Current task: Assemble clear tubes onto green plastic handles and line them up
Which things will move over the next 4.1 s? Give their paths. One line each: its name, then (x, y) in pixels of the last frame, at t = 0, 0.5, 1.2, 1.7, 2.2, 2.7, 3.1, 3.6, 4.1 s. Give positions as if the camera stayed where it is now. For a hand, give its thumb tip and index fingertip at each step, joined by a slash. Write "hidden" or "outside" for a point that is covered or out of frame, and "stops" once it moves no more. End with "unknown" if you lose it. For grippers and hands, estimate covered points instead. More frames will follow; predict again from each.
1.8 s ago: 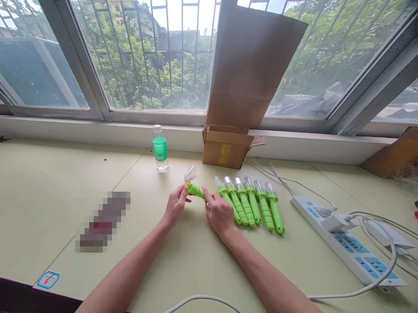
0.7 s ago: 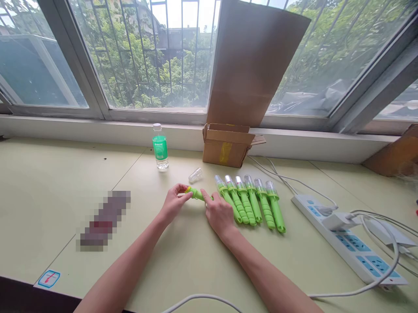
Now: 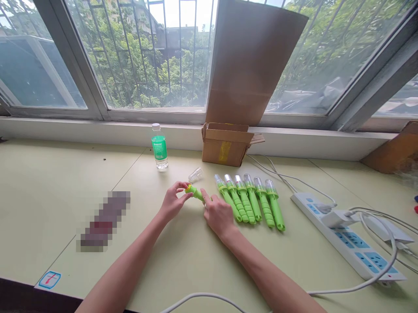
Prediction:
right hand: (209, 206)/(202, 190) (206, 204)/(202, 189) (203, 203)/(202, 189) (201, 204)/(199, 191) (200, 205)/(197, 193) (200, 204)/(195, 192) (198, 208)/(194, 195) stops

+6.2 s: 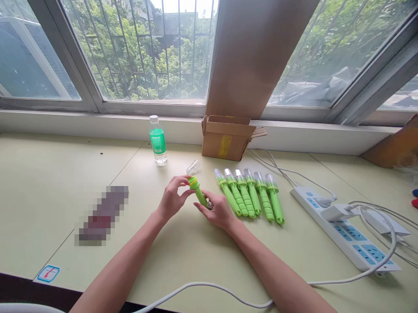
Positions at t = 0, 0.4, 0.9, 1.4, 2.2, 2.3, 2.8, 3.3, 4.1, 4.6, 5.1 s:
right hand: (197, 205)/(197, 196) (199, 204)/(201, 206) (200, 203)/(202, 207) (199, 203)/(204, 211) (198, 205)/(197, 202) (198, 204)/(197, 202) (199, 203)/(200, 206) (202, 200)/(200, 206) (199, 202)/(200, 208) (198, 202)/(195, 196) (200, 202)/(196, 201)

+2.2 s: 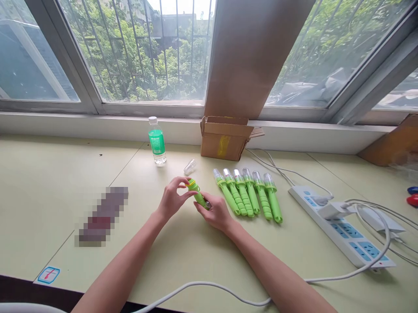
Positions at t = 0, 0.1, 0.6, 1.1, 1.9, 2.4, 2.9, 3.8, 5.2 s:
white LED light insert: (208, 204) (209, 204) (212, 202) (212, 199) (211, 201) (210, 202) (211, 201) (213, 197) (211, 197)

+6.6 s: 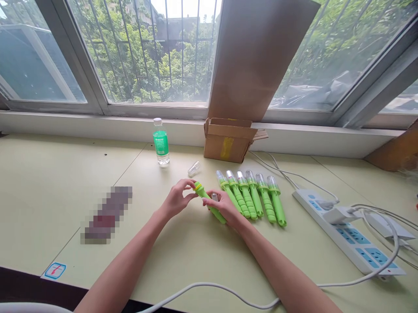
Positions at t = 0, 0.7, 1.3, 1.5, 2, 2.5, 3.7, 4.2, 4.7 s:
green plastic handle: (209, 201) (204, 201) (208, 202) (207, 203) (206, 203) (201, 198) (203, 200) stops
right hand: (204, 200)/(204, 201) (200, 201)/(201, 208) (204, 200)/(204, 208) (204, 200)/(203, 208) (200, 200)/(200, 197) (195, 206)/(199, 196) (201, 202)/(199, 204) stops

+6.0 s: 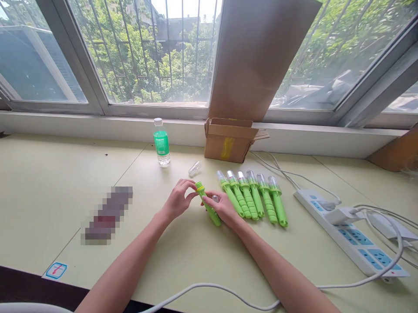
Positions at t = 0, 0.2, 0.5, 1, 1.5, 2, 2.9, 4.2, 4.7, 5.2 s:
green plastic handle: (208, 203) (202, 196) (202, 198) (204, 198) (203, 198) (204, 200) (206, 199) (201, 197) (189, 187) (196, 198)
left hand: (197, 193)/(197, 192) (193, 189)/(193, 186) (193, 190)/(194, 186) (193, 190)/(194, 186) (193, 190)/(194, 186) (192, 193)/(197, 187) (198, 192)/(191, 189) (196, 185)/(197, 182) (196, 186)/(194, 181) (204, 203)/(205, 194)
right hand: (204, 197)/(202, 200) (199, 201)/(201, 198) (202, 199)/(199, 204) (201, 201)/(202, 206) (202, 200)/(202, 200) (202, 201)/(200, 203) (206, 197)/(203, 205) (204, 197)/(197, 197) (223, 183)/(213, 192) (225, 184)/(219, 192)

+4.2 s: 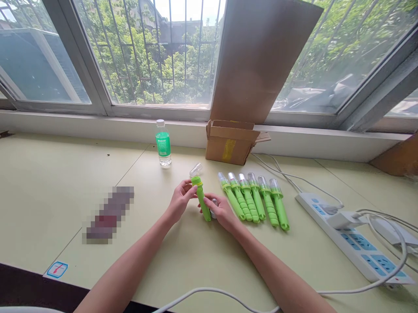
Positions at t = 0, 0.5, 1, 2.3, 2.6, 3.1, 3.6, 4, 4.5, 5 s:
green plastic handle: (202, 199) (191, 188) (197, 200) (198, 200) (192, 193) (189, 192) (189, 191) (189, 189) (191, 188) (193, 187)
clear plastic tube cap: (196, 170) (196, 170) (196, 170) (196, 170) (196, 170) (196, 170) (196, 170) (205, 171) (218, 173) (231, 175)
white LED light insert: (215, 203) (219, 202) (218, 196) (216, 194) (200, 179) (193, 177) (191, 176) (192, 176) (199, 175) (208, 179)
left hand: (197, 187)/(198, 184) (198, 188)/(196, 183) (205, 205)/(206, 196) (207, 205)/(207, 193) (196, 196)/(194, 186) (196, 192)/(189, 184) (195, 191)/(189, 183) (194, 192)/(189, 183) (196, 192)/(191, 179) (197, 192)/(197, 181)
right hand: (205, 199)/(198, 199) (224, 185)/(214, 194) (226, 186)/(220, 194) (232, 195)/(219, 201) (215, 193)/(211, 197) (209, 188)/(207, 187) (198, 179)/(195, 170) (199, 179)/(195, 177) (217, 172)/(220, 168) (238, 173)/(240, 167)

